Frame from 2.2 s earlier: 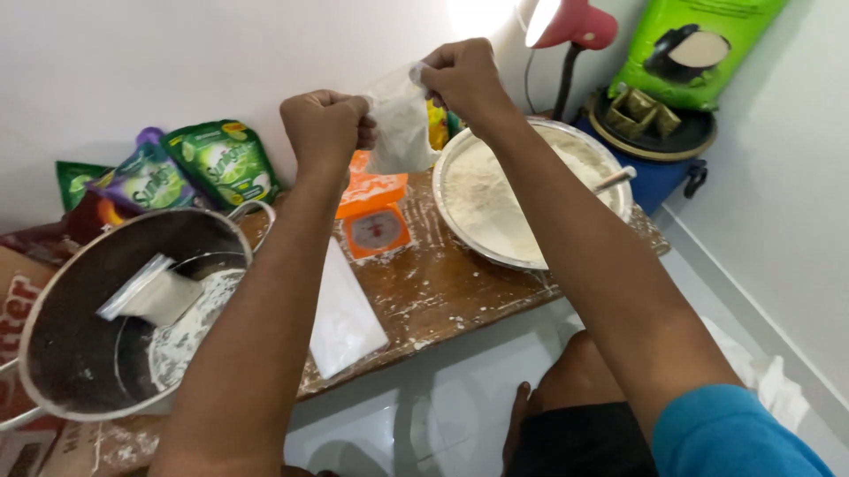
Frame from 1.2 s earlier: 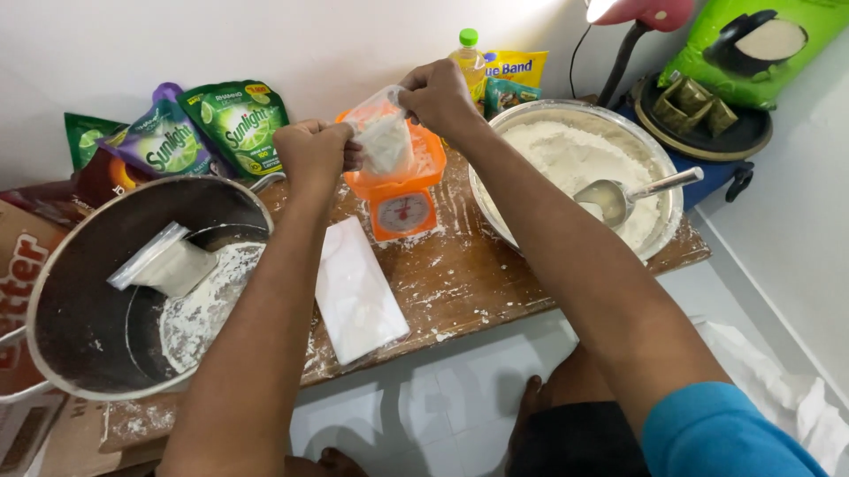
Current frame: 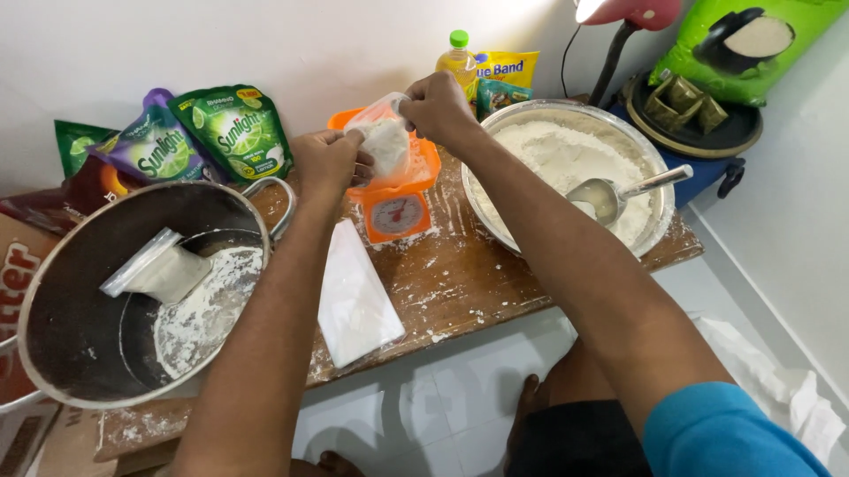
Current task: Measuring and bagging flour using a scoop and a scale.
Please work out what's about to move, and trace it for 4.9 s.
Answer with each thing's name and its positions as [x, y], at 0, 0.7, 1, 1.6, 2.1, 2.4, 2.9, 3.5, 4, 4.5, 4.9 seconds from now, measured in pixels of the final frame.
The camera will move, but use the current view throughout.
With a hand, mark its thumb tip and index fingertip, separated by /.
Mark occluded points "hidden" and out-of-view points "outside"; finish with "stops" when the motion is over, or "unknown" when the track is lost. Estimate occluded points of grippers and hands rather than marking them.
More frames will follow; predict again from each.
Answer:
left hand: [363, 135]/[369, 151] [362, 130]/[370, 154] [350, 116]/[356, 145] [374, 175]/[365, 136] [367, 154]/[360, 130] [373, 163]/[364, 133] [373, 164]/[352, 124] [374, 167]/[367, 141] [387, 162]/[375, 139] [384, 159]/[371, 136] [384, 163]/[355, 119]
right hand: [404, 110]/[412, 125] [399, 119]/[413, 134] [401, 112]/[403, 126] [408, 111]/[401, 115] [406, 105]/[398, 108] [405, 106]/[401, 111] [387, 123]/[395, 119] [397, 157]/[397, 125] [401, 146]/[404, 117] [403, 148]/[398, 115] [407, 148]/[403, 105]

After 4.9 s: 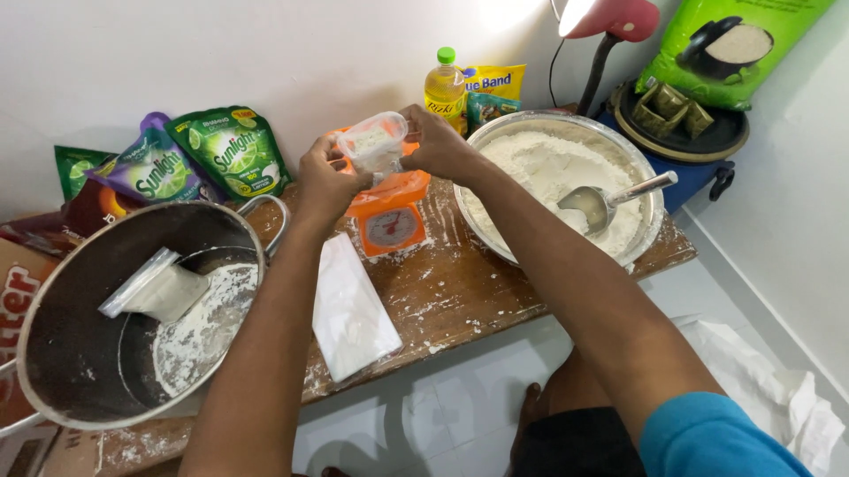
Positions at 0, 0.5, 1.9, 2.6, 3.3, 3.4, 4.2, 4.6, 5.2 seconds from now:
small clear plastic bag of flour: [375, 146] [377, 153] [377, 153] [377, 153] [377, 153] [377, 153] [378, 155] [374, 151] [362, 128]
left hand: [375, 179]/[346, 137] [334, 246]/[316, 226] [380, 389]/[379, 379] [382, 387]/[381, 378] [387, 379]/[387, 377] [390, 367]/[393, 367] [358, 147]/[361, 159] [351, 145]/[356, 154] [330, 117]/[339, 133]
right hand: [398, 163]/[393, 122] [454, 206]/[465, 165] [472, 332]/[463, 317] [560, 207]/[560, 211] [501, 272]/[498, 246] [489, 273]/[488, 246] [386, 123]/[407, 143] [392, 125]/[402, 148] [376, 83]/[377, 110]

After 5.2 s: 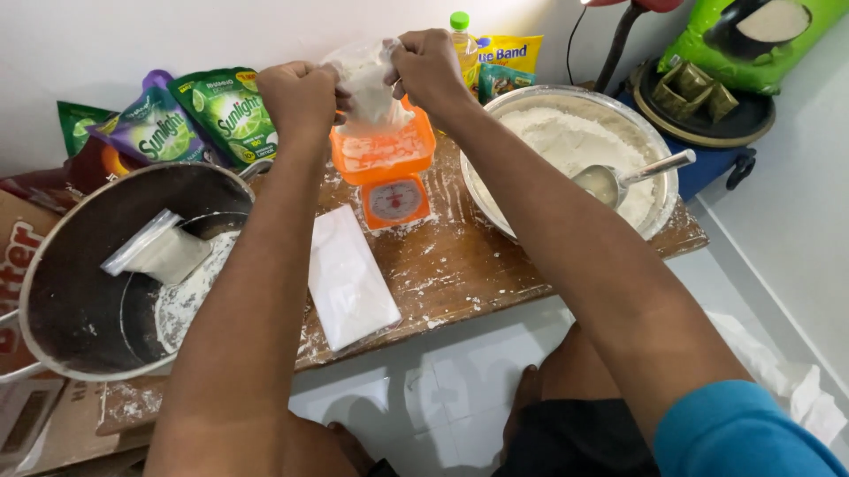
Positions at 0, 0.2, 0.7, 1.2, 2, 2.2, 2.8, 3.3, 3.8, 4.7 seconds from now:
small clear plastic bag of flour: [367, 87] [375, 97] [406, 185] [422, 244] [420, 251] [420, 251] [418, 256] [420, 256] [418, 261] [417, 251]
left hand: [334, 74]/[342, 91] [341, 75]/[354, 95] [375, 176]/[382, 184] [395, 248]/[404, 247] [398, 257]/[401, 256] [406, 261]/[405, 261] [392, 261]/[393, 264] [403, 256]/[400, 253] [389, 258]/[388, 254] [380, 234]/[382, 226]
right hand: [384, 40]/[383, 69] [391, 38]/[401, 75] [435, 141]/[427, 168] [446, 214]/[442, 234] [438, 239]/[437, 244] [434, 244]/[431, 245] [436, 234]/[444, 243] [430, 242]/[428, 234] [438, 244]/[436, 236] [450, 216]/[445, 209]

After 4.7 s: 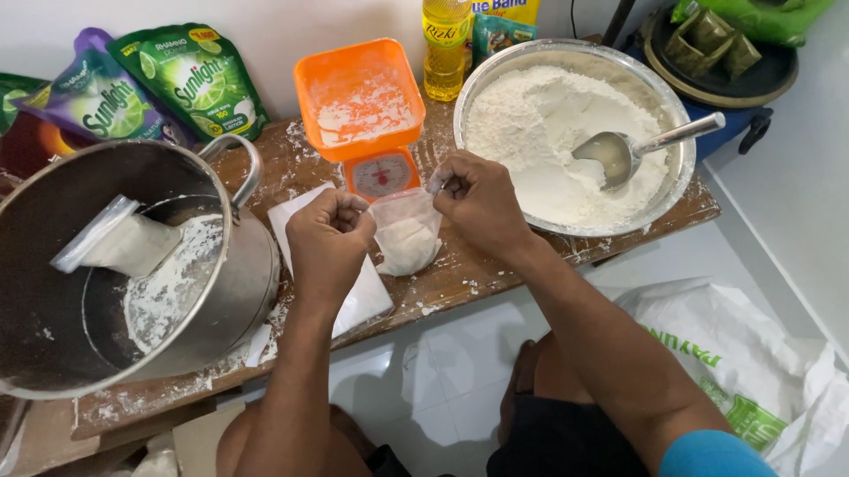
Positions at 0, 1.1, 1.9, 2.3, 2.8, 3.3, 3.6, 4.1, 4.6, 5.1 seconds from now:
left hand: [363, 219]/[365, 209] [411, 250]/[400, 242] [369, 225]/[376, 228] [379, 221]/[381, 220] [395, 271]/[370, 204] [416, 278]/[400, 249] [405, 275]/[398, 250] [423, 256]/[412, 232] [405, 230]/[405, 235] [399, 220]/[400, 221]
right hand: [441, 195]/[435, 188] [429, 243]/[419, 227] [431, 219]/[442, 204] [404, 267]/[382, 211] [403, 238]/[414, 251] [411, 220]/[418, 243] [413, 219]/[417, 243] [418, 219]/[422, 240] [419, 235]/[411, 238] [402, 269]/[394, 236]

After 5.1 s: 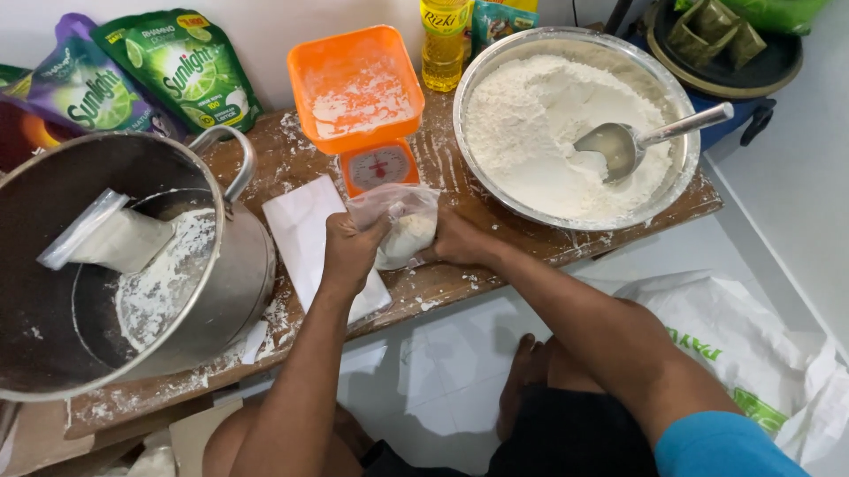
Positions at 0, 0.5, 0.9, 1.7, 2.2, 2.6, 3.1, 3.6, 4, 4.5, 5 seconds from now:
small clear plastic bag of flour: [403, 228] [400, 224] [400, 224] [401, 210] [402, 210] [399, 213] [405, 217] [407, 223] stops
left hand: [398, 211]/[400, 213] [395, 203]/[394, 205] [398, 199]/[392, 220] [412, 259]/[402, 235] [416, 248]/[405, 221] [411, 245]/[402, 219] [412, 233]/[407, 228] [384, 217]/[389, 212] [378, 208]/[378, 198] [374, 205]/[369, 198] [371, 205]/[369, 201]
right hand: [401, 262]/[393, 228] [425, 249]/[419, 232] [430, 258]/[411, 230] [407, 207]/[403, 226] [413, 205]/[412, 229] [407, 212]/[407, 229] [410, 222]/[405, 227] [420, 198]/[405, 202] [431, 181]/[419, 176] [424, 200]/[427, 183] [426, 209]/[444, 202]

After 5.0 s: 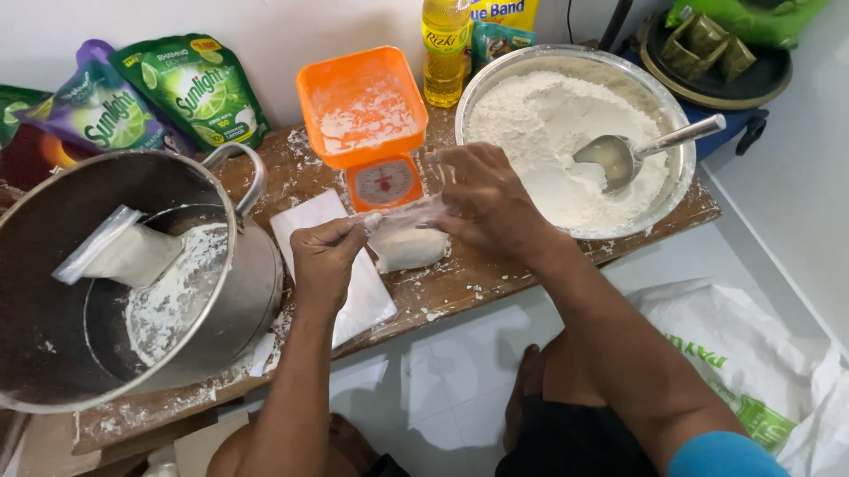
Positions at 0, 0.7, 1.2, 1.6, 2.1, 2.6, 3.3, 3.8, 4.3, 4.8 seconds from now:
left hand: [378, 218]/[375, 215] [378, 219]/[376, 213] [372, 225]/[361, 178] [397, 219]/[397, 208] [415, 241]/[414, 216] [360, 205]/[376, 187] [401, 251]/[402, 236] [388, 226]/[398, 232] [378, 226]/[380, 230] [397, 242]/[386, 236]
right hand: [431, 221]/[448, 214] [437, 204]/[464, 203] [431, 216]/[414, 219] [434, 209]/[422, 207] [425, 210]/[418, 215] [431, 201]/[423, 217] [441, 245]/[434, 256] [426, 224]/[445, 249] [426, 215]/[429, 234] [427, 221]/[416, 225]

